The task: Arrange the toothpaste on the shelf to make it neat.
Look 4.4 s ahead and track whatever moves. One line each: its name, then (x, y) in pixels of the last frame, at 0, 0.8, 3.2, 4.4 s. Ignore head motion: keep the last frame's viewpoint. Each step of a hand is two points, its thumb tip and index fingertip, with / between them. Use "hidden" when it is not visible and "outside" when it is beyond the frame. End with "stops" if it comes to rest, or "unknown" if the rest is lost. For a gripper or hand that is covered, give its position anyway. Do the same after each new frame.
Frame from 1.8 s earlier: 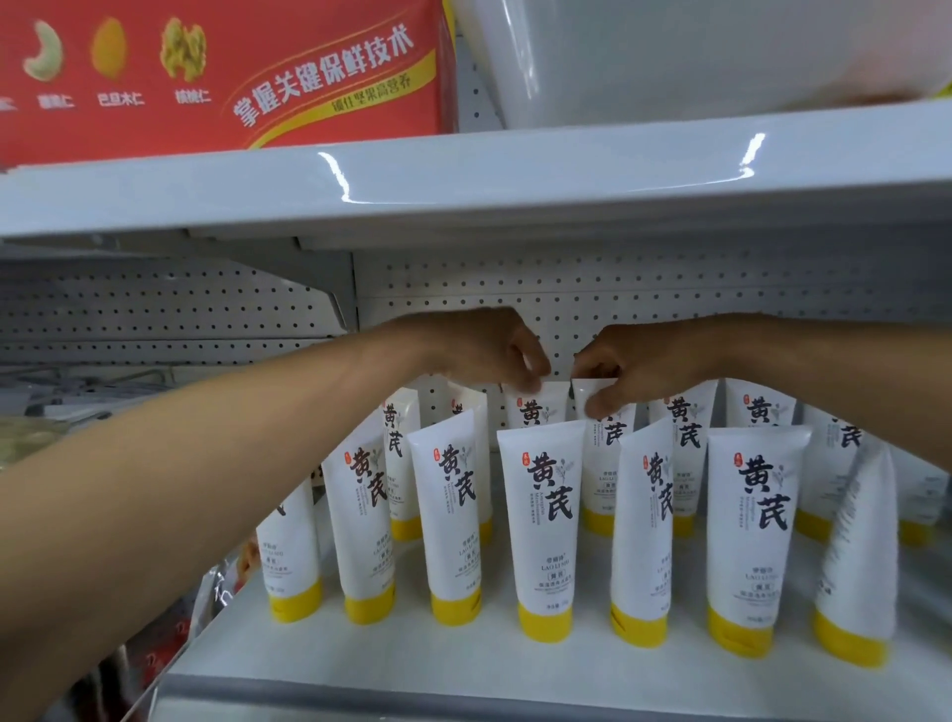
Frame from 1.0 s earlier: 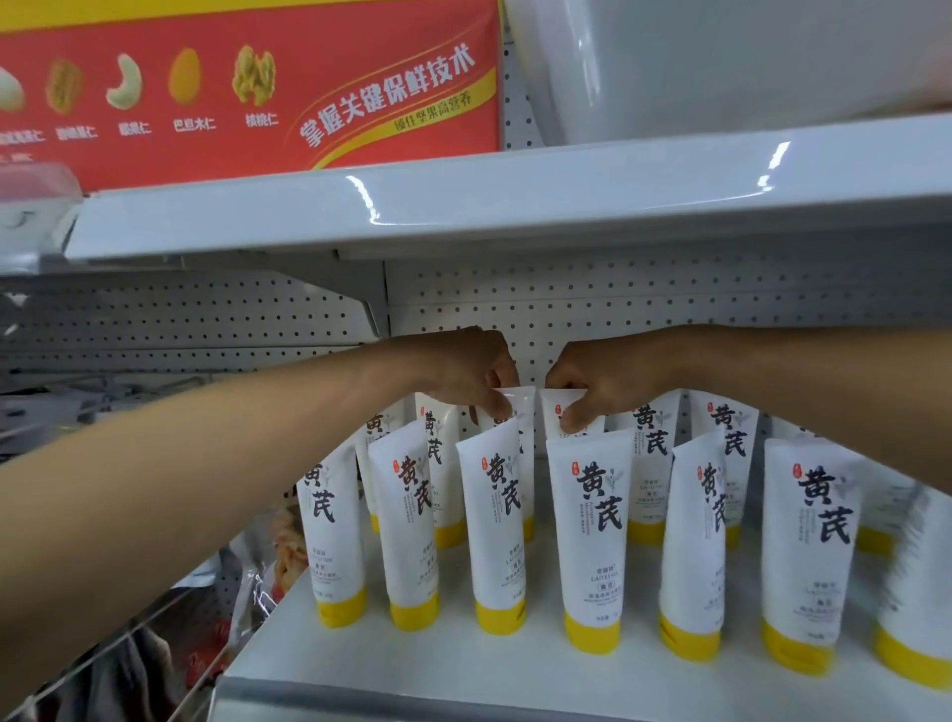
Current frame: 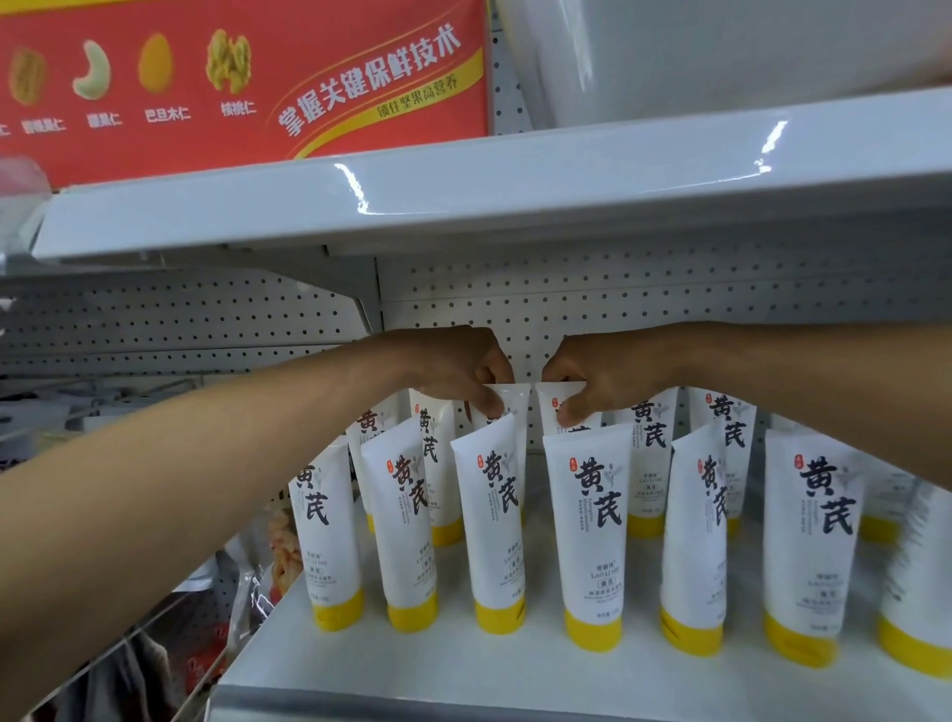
white tube with yellow cap: (370, 433) (370, 433) (366, 421) (359, 412)
white tube with yellow cap: (437, 464) (437, 464) (414, 420) (423, 422)
left hand: (503, 409)/(511, 401) (428, 414)/(460, 391) (364, 426)/(378, 412) (364, 369)/(366, 352)
right hand: (547, 422)/(556, 418) (489, 395)/(494, 388) (425, 438)/(435, 422) (443, 364)/(435, 341)

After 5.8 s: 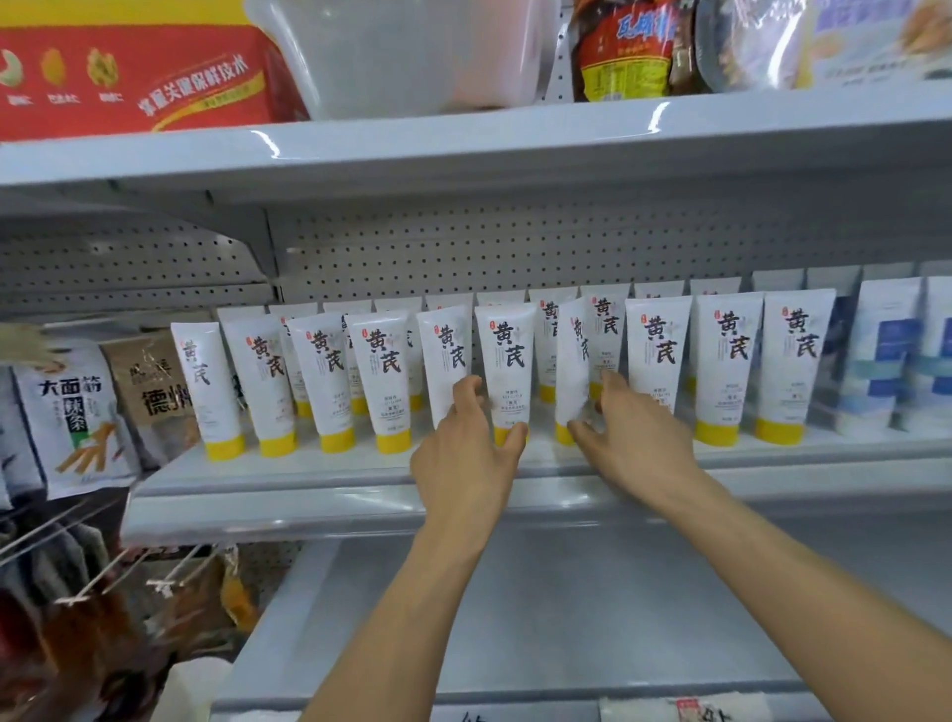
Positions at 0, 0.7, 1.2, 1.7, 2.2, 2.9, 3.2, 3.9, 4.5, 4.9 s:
white tube with yellow cap: (384, 381) (384, 381) (384, 381) (384, 381) (385, 372) (386, 376) (379, 381) (350, 388) stops
white tube with yellow cap: (448, 365) (448, 365) (448, 365) (448, 365) (448, 365) (437, 372) (439, 378) (400, 397) stops
left hand: (519, 419)/(476, 380) (530, 410)/(479, 382) (534, 415)/(484, 385) (521, 425)/(477, 398) (401, 416)/(357, 390) (407, 422)/(368, 405) (398, 427)/(364, 407) (314, 418)/(293, 410) (236, 428)/(189, 383) (233, 428)/(209, 399)
right hand: (576, 414)/(599, 390) (555, 414)/(597, 391) (558, 416)/(607, 394) (578, 426)/(620, 388) (459, 421)/(470, 378) (421, 415)/(469, 389) (423, 421)/(463, 409) (411, 405)/(439, 391) (324, 432)/(361, 362) (329, 427)/(364, 360)

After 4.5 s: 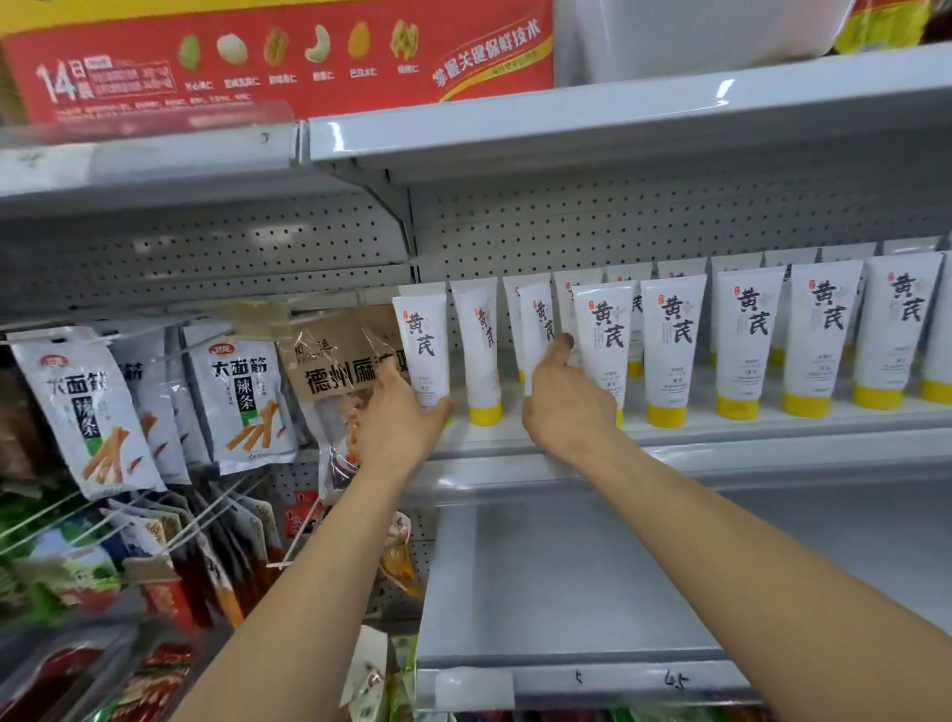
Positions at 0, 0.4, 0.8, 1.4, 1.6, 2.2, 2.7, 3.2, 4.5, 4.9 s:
white tube with yellow cap: (425, 357) (424, 357) (415, 363) (415, 364) (414, 365) (416, 364) (414, 366) stops
white tube with yellow cap: (538, 339) (536, 342) (521, 347) (535, 352) (533, 357) stops
left hand: (453, 398)/(397, 357) (447, 399)/(415, 372) (438, 406)/(406, 384) (440, 408)/(405, 377) (436, 398)/(382, 355) (433, 409)/(409, 376) (432, 410)/(409, 377) (430, 413)/(407, 377) (580, 446)/(566, 404) (630, 449)/(633, 383)
right hand: (544, 400)/(573, 332) (542, 395)/(572, 330) (514, 390)/(552, 370) (511, 399)/(561, 360) (518, 385)/(565, 344) (481, 316)/(456, 309) (465, 319)/(467, 319) (464, 319)/(469, 321) (670, 354)/(660, 339) (668, 432)/(656, 396)

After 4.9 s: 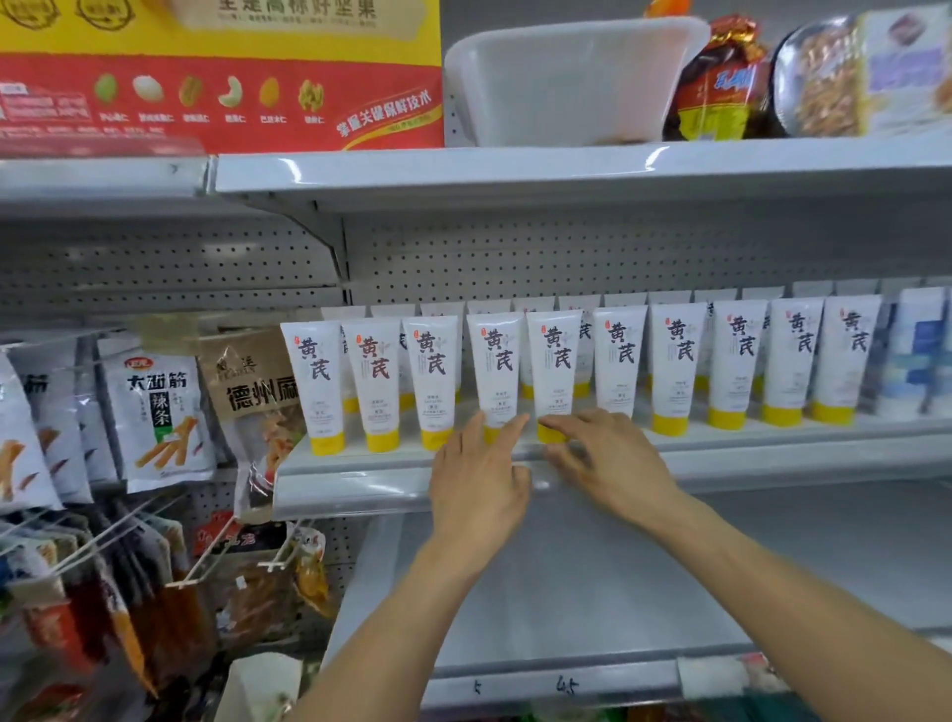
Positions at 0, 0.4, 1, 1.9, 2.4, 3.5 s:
left hand: (513, 462)/(519, 403) (514, 455)/(516, 402) (579, 451)/(578, 404) (641, 446)/(635, 399) (773, 445)/(753, 399) (830, 438)/(816, 395)
right hand: (546, 446)/(542, 414) (533, 447)/(531, 417) (630, 431)/(622, 416) (666, 438)/(653, 412) (802, 430)/(786, 403) (834, 420)/(806, 401)

